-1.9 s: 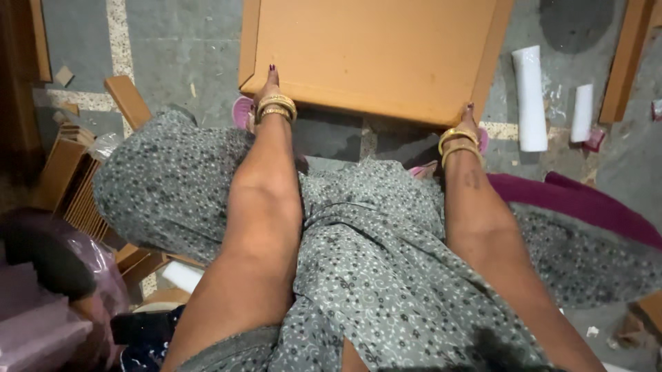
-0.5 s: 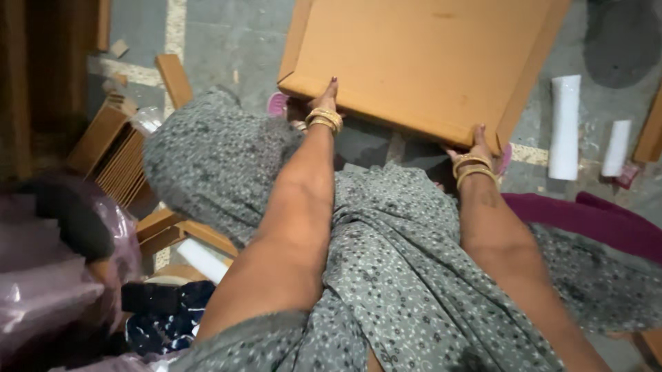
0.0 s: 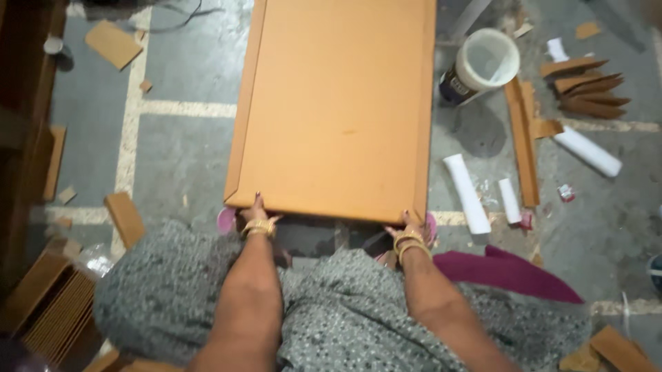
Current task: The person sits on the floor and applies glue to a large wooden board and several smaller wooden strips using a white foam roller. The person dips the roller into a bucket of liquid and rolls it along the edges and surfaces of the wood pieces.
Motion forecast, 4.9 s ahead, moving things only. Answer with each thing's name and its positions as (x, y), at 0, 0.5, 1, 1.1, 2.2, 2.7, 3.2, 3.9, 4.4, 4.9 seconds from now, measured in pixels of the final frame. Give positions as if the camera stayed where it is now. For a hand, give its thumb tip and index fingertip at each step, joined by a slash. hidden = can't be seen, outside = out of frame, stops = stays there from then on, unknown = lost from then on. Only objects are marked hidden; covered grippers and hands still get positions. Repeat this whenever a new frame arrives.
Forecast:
large brown cardboard panel: (336, 103) (342, 90) (335, 72) (336, 72) (338, 74) (338, 73) (340, 134) (335, 153) (337, 157) (350, 161)
left hand: (258, 190)/(253, 198) (262, 186)/(248, 197) (260, 188)/(245, 199) (259, 188)/(245, 201) (257, 187)/(244, 201) (259, 189)/(246, 203) (263, 183)/(255, 187) (320, 199)/(318, 200) (288, 180)/(288, 184) (282, 189)/(279, 191)
right hand: (403, 208)/(413, 206) (409, 209)/(411, 218) (403, 210)/(407, 216) (404, 208)/(403, 216) (403, 210)/(403, 218) (405, 210)/(406, 219) (417, 206)/(424, 209) (400, 208)/(392, 213) (414, 203)/(415, 200) (432, 222)/(434, 216)

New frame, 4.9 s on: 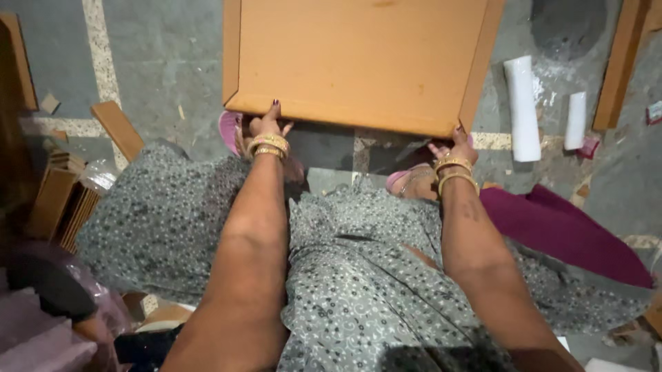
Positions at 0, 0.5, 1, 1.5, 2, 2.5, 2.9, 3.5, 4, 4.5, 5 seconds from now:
large brown cardboard panel: (357, 60) (323, 36) (303, 21) (320, 16) outside (314, 1) outside outside (384, 45) (359, 69) (342, 83)
left hand: (276, 103)/(274, 105) (301, 94)/(299, 99) (286, 103)/(285, 107) (329, 113)/(326, 121) (332, 109)/(329, 118) (251, 108)/(248, 119) (271, 86)/(260, 101) (309, 109)/(301, 116) (303, 99)/(304, 114) (255, 118)/(250, 121) (224, 120)/(208, 146)
right hand: (457, 131)/(459, 124) (396, 98)/(405, 102) (385, 107)/(388, 109) (361, 112)/(366, 116) (372, 109)/(374, 112) (396, 103)/(397, 104) (396, 101)/(397, 104) (402, 121)/(403, 127) (454, 123)/(452, 127) (465, 142)/(463, 140) (511, 158)/(492, 158)

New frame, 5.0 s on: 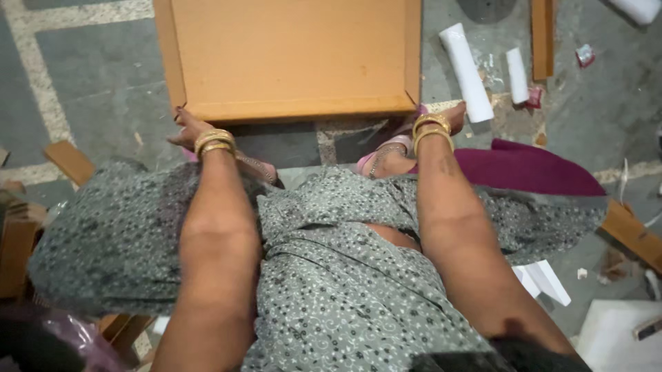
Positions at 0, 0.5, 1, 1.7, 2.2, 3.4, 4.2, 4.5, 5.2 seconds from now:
large brown cardboard panel: (293, 57) (260, 6) outside outside outside outside (301, 43) (304, 43) (285, 56)
left hand: (182, 107)/(171, 137) (163, 115)/(154, 132) (178, 92)/(146, 107) (294, 126)/(292, 86) (245, 136)/(256, 91) (295, 110)/(304, 78) (241, 106)/(260, 72) (254, 88)/(267, 52) (283, 106)/(291, 73)
right hand: (465, 103)/(448, 108) (425, 80)/(420, 91) (386, 80)/(393, 67) (307, 133)/(304, 88) (366, 116)/(350, 85) (317, 124)/(311, 71) (379, 118)/(375, 68) (366, 110)/(370, 51) (315, 121)/(303, 67)

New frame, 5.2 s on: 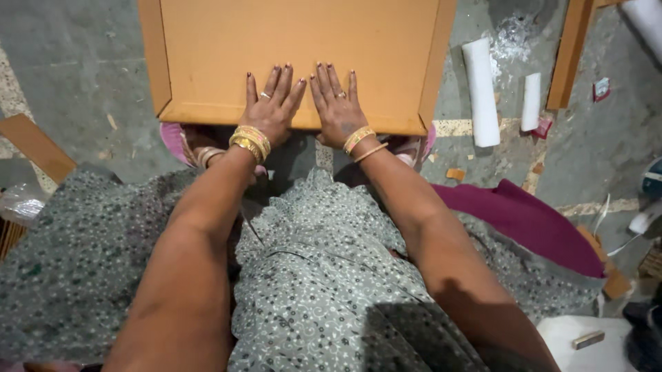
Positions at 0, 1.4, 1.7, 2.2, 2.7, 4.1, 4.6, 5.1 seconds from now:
large brown cardboard panel: (297, 60) (305, 47) (311, 41) (323, 41) (320, 45) outside (312, 29) (280, 47)
left hand: (287, 114)/(301, 80) (317, 104)/(333, 71) (319, 107)/(334, 74) (235, 91)/(260, 59) (240, 95)/(264, 55) (220, 89)/(231, 63) (229, 79)/(231, 55) (167, 83)/(150, 92)
right hand: (321, 134)/(315, 75) (339, 133)/(347, 69) (337, 135)/(344, 71) (397, 126)/(400, 75) (394, 129)/(398, 72) (367, 126)/(365, 69) (394, 117)/(390, 86) (424, 113)/(419, 117)

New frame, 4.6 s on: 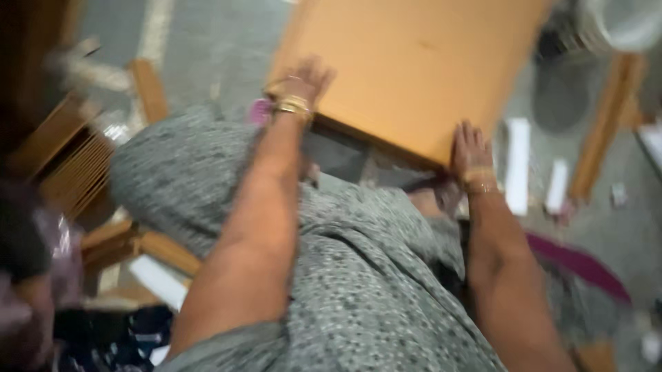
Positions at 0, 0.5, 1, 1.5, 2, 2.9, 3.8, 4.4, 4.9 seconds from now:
large brown cardboard panel: (409, 67) (380, 77) (383, 87) (386, 95) (390, 86) (379, 58) (387, 42) stops
left hand: (314, 91)/(323, 71) (262, 80)/(242, 83) (279, 90)/(257, 92) (283, 86)/(246, 87) (367, 109)/(356, 124) (375, 116)/(372, 128) (367, 79)/(357, 65) (370, 60)/(385, 51) (373, 96)/(381, 90)
right hand: (454, 158)/(456, 131) (473, 162)/(467, 165) (456, 160)/(454, 170) (459, 160)/(460, 168) (450, 143)/(455, 142) (409, 133)/(408, 118) (374, 107)/(370, 91) (373, 101)/(375, 84) (368, 98)/(387, 83)

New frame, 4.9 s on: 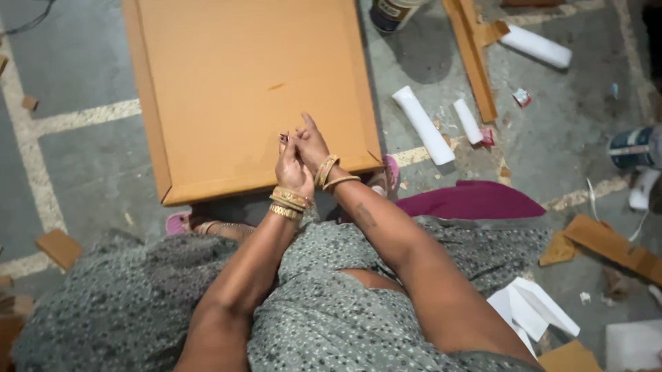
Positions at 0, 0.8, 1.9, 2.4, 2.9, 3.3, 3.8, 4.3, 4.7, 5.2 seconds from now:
small brown cardboard scrap: hidden (424, 201) (424, 201) (424, 201) (424, 201) (432, 202) (410, 131) (390, 131) (374, 122) (381, 122)
left hand: (287, 138)/(294, 127) (213, 115)/(220, 106) (334, 139)/(325, 127) (395, 105)/(380, 102) (452, 124)/(467, 144) (375, 134)/(378, 136) (377, 133)/(376, 138) (381, 126)/(384, 123) (374, 117)/(374, 113) (381, 116)/(383, 112)
right hand: (290, 136)/(303, 114) (241, 168)/(232, 151) (357, 122)/(357, 95) unknown

